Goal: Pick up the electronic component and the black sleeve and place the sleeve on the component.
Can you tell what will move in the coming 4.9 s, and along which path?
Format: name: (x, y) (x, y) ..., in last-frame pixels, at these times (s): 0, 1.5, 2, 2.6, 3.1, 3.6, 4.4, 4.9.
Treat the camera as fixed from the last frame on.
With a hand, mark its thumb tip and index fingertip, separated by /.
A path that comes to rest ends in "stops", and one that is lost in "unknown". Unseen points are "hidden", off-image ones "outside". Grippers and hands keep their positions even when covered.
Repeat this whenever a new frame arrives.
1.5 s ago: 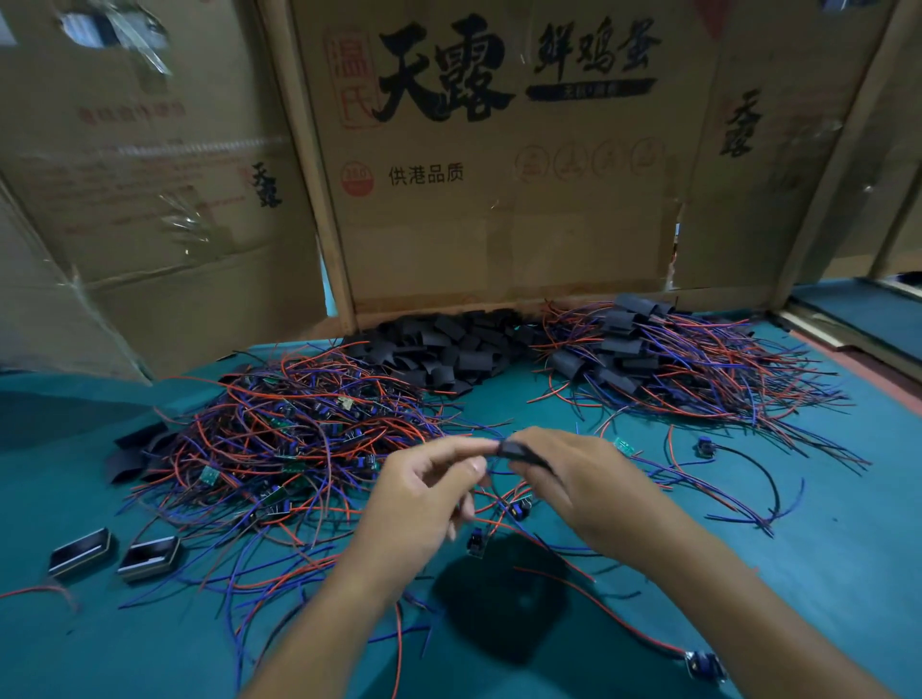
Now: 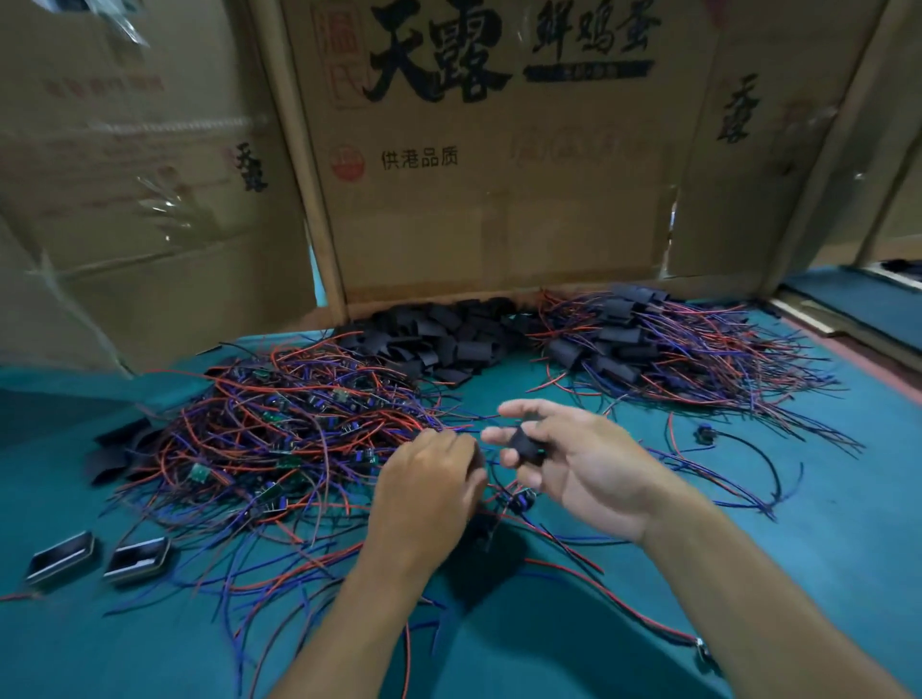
black sleeve: (527, 445) (531, 453) (557, 429) (506, 462) (534, 397) (513, 414) (550, 400) (549, 401)
small circuit board with wires: hidden (361, 410) (402, 395) (423, 389) (410, 445) (414, 460) (370, 432) (387, 446)
left hand: (470, 471)/(461, 475) (361, 427)/(351, 410) (442, 396)/(421, 390) (427, 366)/(448, 395) (455, 427)/(458, 457) (467, 441)/(472, 466) (413, 404)/(432, 416) (439, 422)/(451, 431)
right hand: (524, 434)/(498, 417) (521, 429)/(498, 449) (547, 402)/(526, 421) (495, 485)/(482, 472) (524, 391)/(498, 382) (498, 412)/(477, 398) (522, 419)/(538, 405) (520, 416)/(543, 413)

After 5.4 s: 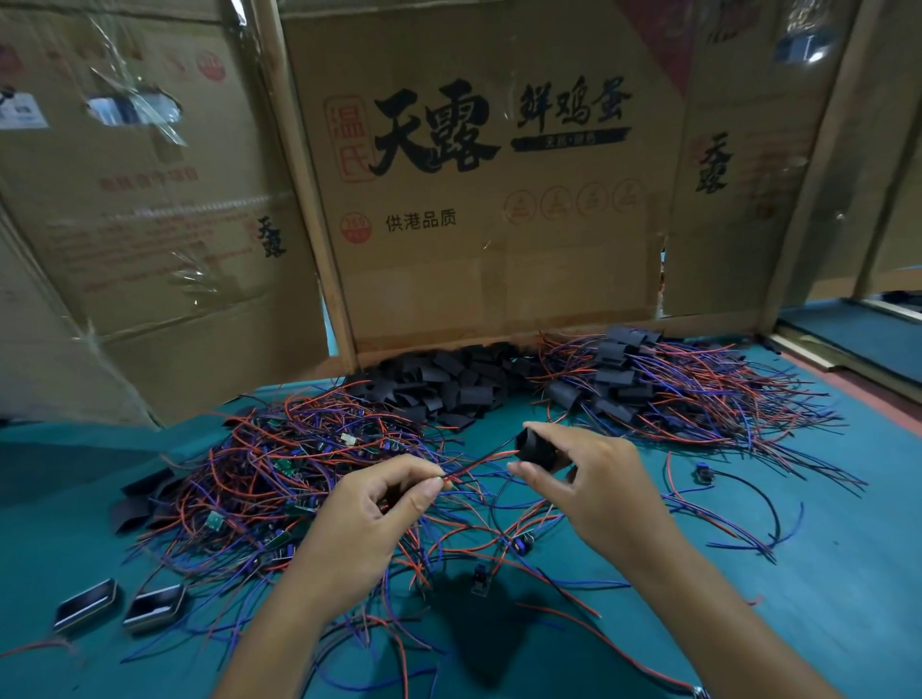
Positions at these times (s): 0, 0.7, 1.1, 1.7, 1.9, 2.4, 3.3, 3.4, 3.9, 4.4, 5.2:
black sleeve: (537, 448) (492, 498) (519, 470) (510, 484) (507, 491) (498, 497) (557, 420) (589, 362) (616, 338) stops
small circuit board with wires: (392, 497) (414, 503) (435, 510) (471, 491) (478, 490) (478, 502) (551, 420) (582, 362) hidden hidden hidden
black sleeve: hidden hidden hidden hidden hidden hidden hidden hidden hidden (473, 424) (531, 490)
left hand: (438, 480)/(452, 484) (453, 492)/(458, 492) (446, 521)/(445, 490) (460, 501)/(465, 489) (470, 495)/(472, 501) (474, 507)/(472, 511) (417, 469)/(423, 466) (420, 477)/(424, 465) (436, 479)/(438, 479) (476, 485)/(460, 466) (385, 462)/(382, 444)
right hand: (512, 464)/(524, 438) (483, 518)/(474, 474) (499, 490)/(498, 455) (491, 502)/(493, 472) (487, 507)/(486, 475) (488, 517)/(476, 475) (533, 425)/(540, 422) (567, 363)/(583, 374) (478, 385)/(488, 372) (460, 404)/(457, 418) (532, 492)/(509, 497)

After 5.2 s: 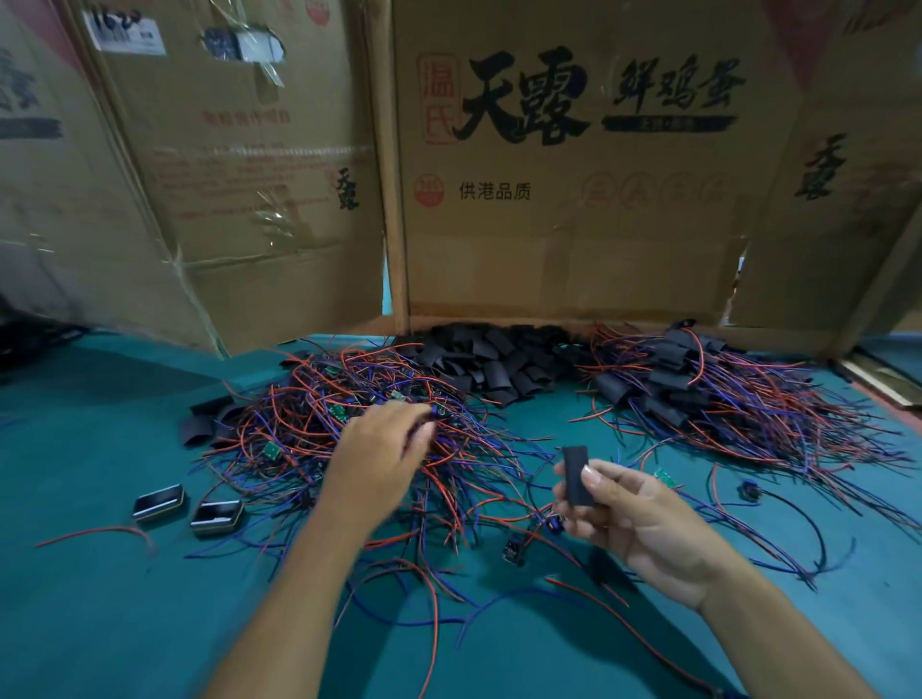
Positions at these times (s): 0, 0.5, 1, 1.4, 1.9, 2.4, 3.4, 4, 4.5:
black sleeve: (578, 476) (597, 468) (576, 467) (569, 484) (543, 501) (538, 504) (557, 485) (569, 475) (570, 476)
small circuit board with wires: (431, 414) (392, 400) (440, 433) (402, 413) (399, 411) (404, 412) (530, 471) (541, 458) (550, 464)
left hand: (437, 424)/(433, 407) (415, 392)/(409, 396) (429, 396)/(444, 421) (382, 387)/(414, 404) (381, 386)/(410, 402) (384, 388)/(414, 402) (528, 454)/(518, 454) (532, 460)/(538, 456) (536, 461)/(544, 467)
right hand: (580, 478)/(554, 478) (600, 463)/(571, 460) (569, 488)/(564, 471) (557, 509)/(556, 475) (533, 527)/(531, 493) (518, 528)/(529, 494) (538, 503)/(544, 460) (556, 491)/(555, 441) (559, 487)/(554, 444)

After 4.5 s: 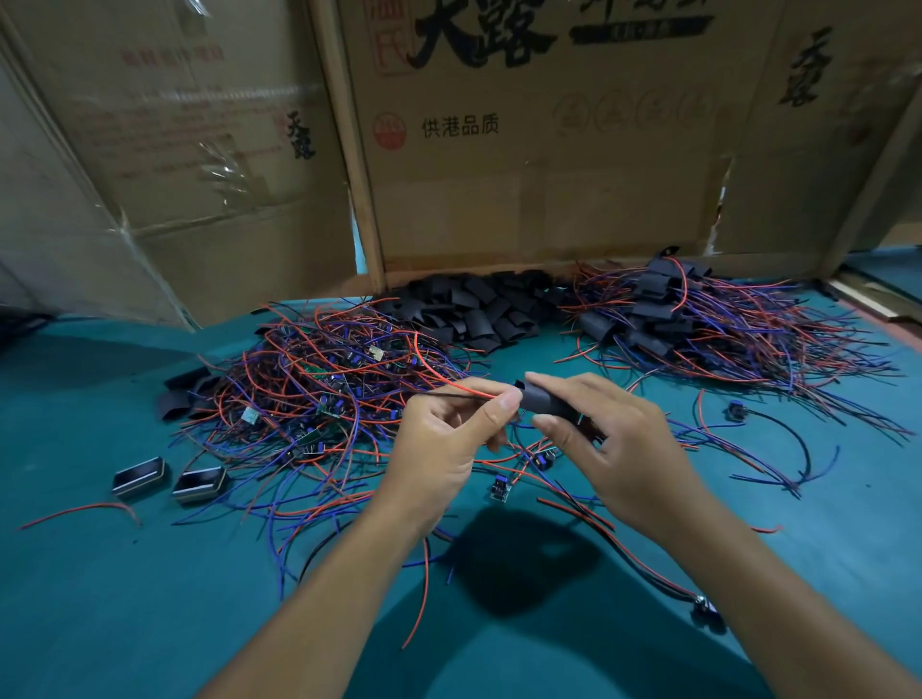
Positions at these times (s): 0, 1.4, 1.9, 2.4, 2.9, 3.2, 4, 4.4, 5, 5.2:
black sleeve: (546, 402) (679, 249) stops
black sleeve: hidden (462, 333) (481, 376) (537, 424) (537, 422) (551, 412) (550, 417) (564, 398) (548, 403) (528, 412)
small circuit board with wires: hidden hidden hidden hidden hidden hidden (338, 386) (323, 344) (388, 351) (379, 346)
left hand: (513, 393)/(521, 398) (477, 407)/(455, 435) (519, 419)/(470, 358) (537, 461)/(540, 383) (550, 475)/(532, 373) (400, 401)/(380, 414) (347, 388)/(330, 391) (350, 311)/(349, 331) (375, 332)/(412, 339) (361, 329)/(399, 333)
right hand: (538, 417)/(532, 376) (452, 342)/(458, 326) (495, 368)/(487, 378) (541, 401)/(507, 423) (537, 399)/(503, 417) (553, 399)/(516, 407) (547, 404)/(518, 414) (564, 384)/(536, 387) (533, 424)/(534, 398) (519, 433)/(520, 412)

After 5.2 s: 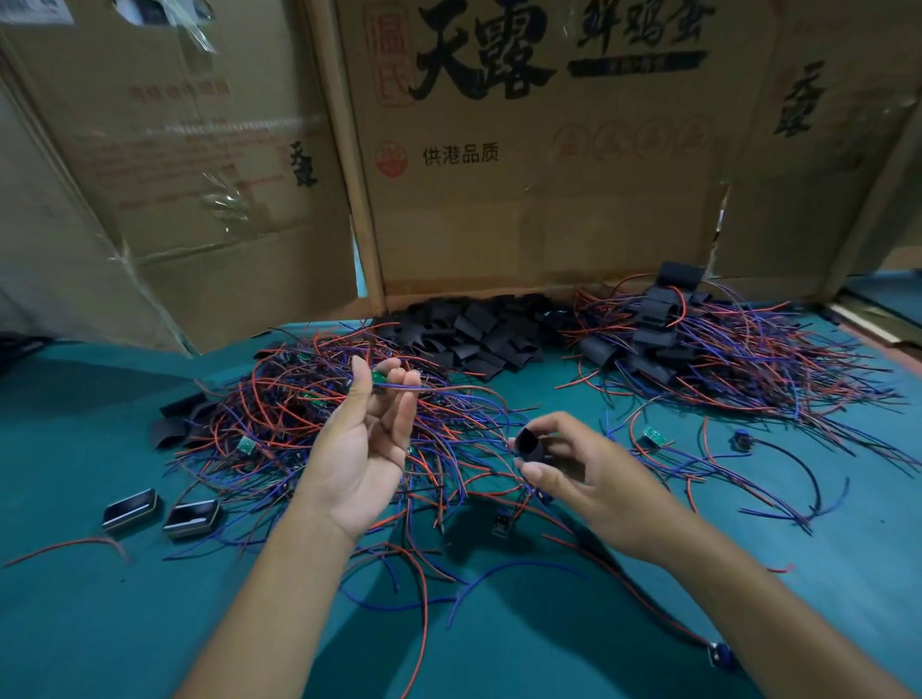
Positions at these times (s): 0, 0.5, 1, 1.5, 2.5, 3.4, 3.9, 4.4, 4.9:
black sleeve: (530, 445) (524, 450) (542, 437) (535, 440) (545, 442) (536, 450) (527, 472) (529, 466) (544, 457)
small circuit board with wires: (379, 379) (383, 379) (400, 384) (451, 413) (517, 435) (509, 446) (516, 469) (515, 461) (535, 453)
left hand: (360, 361)/(399, 366) (365, 362)/(404, 365) (382, 364)/(420, 369) (450, 394)/(463, 399) (518, 438)/(507, 443) (513, 450)/(501, 457) (510, 464)/(503, 477) (503, 444)/(508, 459) (511, 436)/(501, 446)
right hand: (522, 467)/(522, 445) (505, 464)/(517, 447) (514, 446)/(534, 436) (514, 456)/(520, 415) (532, 459)/(529, 412) (522, 466)/(515, 425) (527, 479)/(511, 448) (522, 468)/(521, 450) (524, 464)/(526, 448)

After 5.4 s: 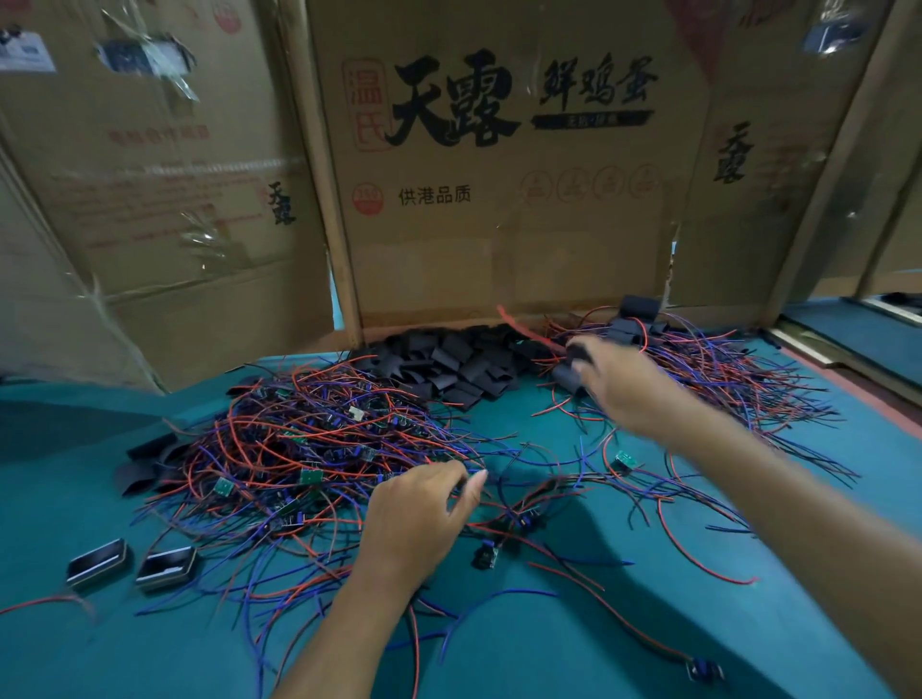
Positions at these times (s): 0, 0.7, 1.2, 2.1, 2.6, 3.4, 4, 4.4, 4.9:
black sleeve: (579, 356) (625, 334) stops
black sleeve: hidden (447, 384) (467, 409) (522, 481) (539, 465) (537, 467) (538, 452) (525, 453) (545, 442)
small circuit board with wires: hidden hidden hidden (313, 478) (307, 476) (320, 373) (351, 416) (341, 421) (362, 420)
left hand: (481, 470)/(458, 501) (447, 465)/(433, 499) (458, 465)/(443, 458) (521, 511)/(496, 454) (326, 476)/(284, 492) (332, 367)/(316, 380) (356, 411)/(302, 370) (349, 423)/(318, 375) (363, 421)/(326, 393)
right hand: (573, 362)/(568, 347) (458, 392)/(466, 402) (477, 386)/(482, 397) (524, 466)/(509, 478) (542, 446)/(519, 462) (538, 448)/(519, 463) (529, 458)/(525, 440) (516, 464)/(512, 421) (549, 443)/(522, 426)

